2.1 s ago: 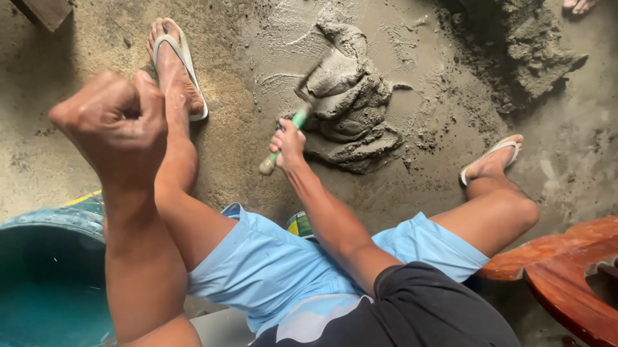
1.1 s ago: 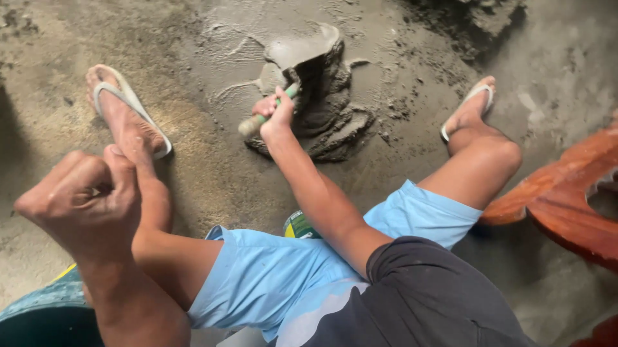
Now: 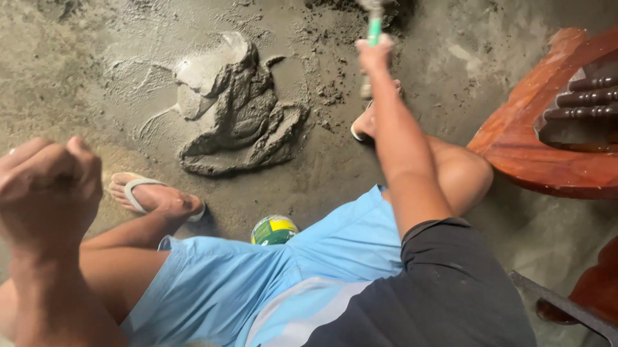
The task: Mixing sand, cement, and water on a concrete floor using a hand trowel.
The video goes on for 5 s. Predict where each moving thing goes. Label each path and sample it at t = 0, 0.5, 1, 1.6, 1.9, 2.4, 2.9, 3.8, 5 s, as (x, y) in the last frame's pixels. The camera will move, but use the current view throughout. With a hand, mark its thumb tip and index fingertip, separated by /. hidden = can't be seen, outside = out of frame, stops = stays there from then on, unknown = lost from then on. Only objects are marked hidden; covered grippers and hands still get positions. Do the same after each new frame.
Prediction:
hand trowel with green handle: (375, 24) (423, 31) outside (324, 65) (297, 106) (286, 102) (298, 98) outside outside
right hand: (361, 46)/(368, 43) (417, 48)/(419, 51) (364, 17)/(367, 17) (329, 82)/(335, 91) (311, 118)/(320, 116) (301, 115)/(309, 134) (304, 106)/(318, 114) outside/(394, 18) outside

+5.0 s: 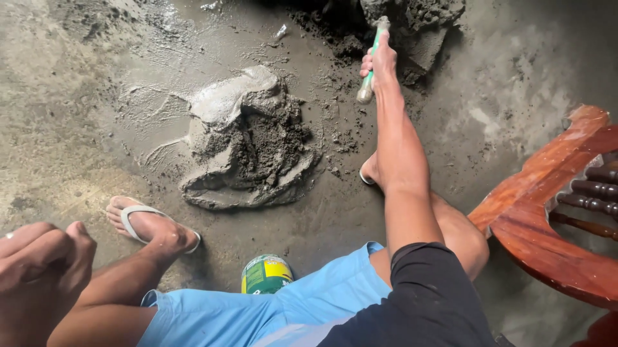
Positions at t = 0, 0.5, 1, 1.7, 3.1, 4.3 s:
hand trowel with green handle: (381, 26) (347, 115) (304, 184) (290, 176) (307, 174) (354, 175)
left hand: (73, 225)/(60, 273) (116, 246)/(96, 289) (114, 243)/(105, 283) (101, 250)/(94, 287) (67, 250)/(56, 305) (95, 236)/(92, 277)
right hand: (388, 32)/(370, 50) (354, 131)/(350, 150) (313, 200)/(327, 195) (294, 190)/(309, 187) (317, 178)/(337, 184) (351, 181)/(342, 194)

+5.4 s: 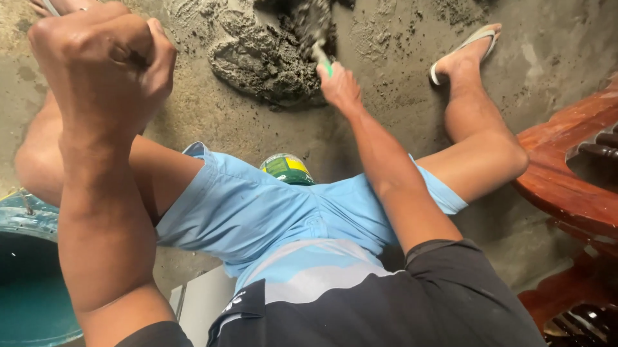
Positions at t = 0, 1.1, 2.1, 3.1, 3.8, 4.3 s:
hand trowel with green handle: (318, 48) (308, 94) outside (399, 38) (304, 98) (337, 73)
left hand: (155, 24)/(140, 74) (162, 27)/(145, 74) (141, 18)/(134, 63) (148, 18)/(137, 74) (167, 25)/(147, 75) (159, 26)/(142, 74)
right hand: (320, 66)/(320, 52) (312, 100)/(330, 106) outside/(401, 7) (403, 47)/(403, 72) (315, 127)/(325, 123) (343, 91)/(351, 103)

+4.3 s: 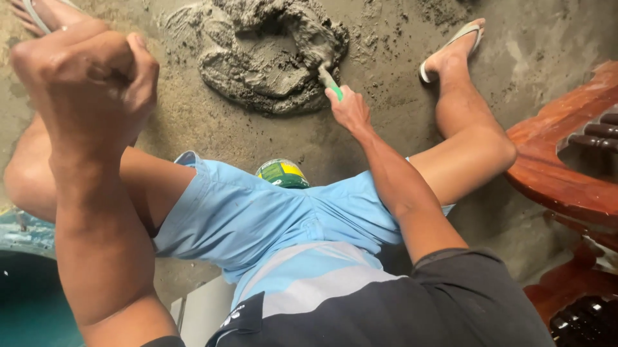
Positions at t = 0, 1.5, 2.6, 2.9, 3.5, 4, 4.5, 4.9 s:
hand trowel with green handle: (323, 73) (337, 40) (328, 15) outside outside (328, 79) (346, 107) (307, 81)
left hand: (137, 38)/(123, 88) (145, 40)/(132, 84) (108, 42)/(95, 101) (84, 28)/(88, 80) (43, 18)/(42, 68) (83, 26)/(67, 78) (134, 17)/(118, 70) (126, 31)/(115, 87)
right hand: (331, 91)/(340, 102) (342, 71)/(351, 82) (317, 49)/(323, 51) (199, 6)/(205, 13) outside (309, 114)/(312, 119) (327, 134)/(331, 133) (289, 110)/(297, 111)

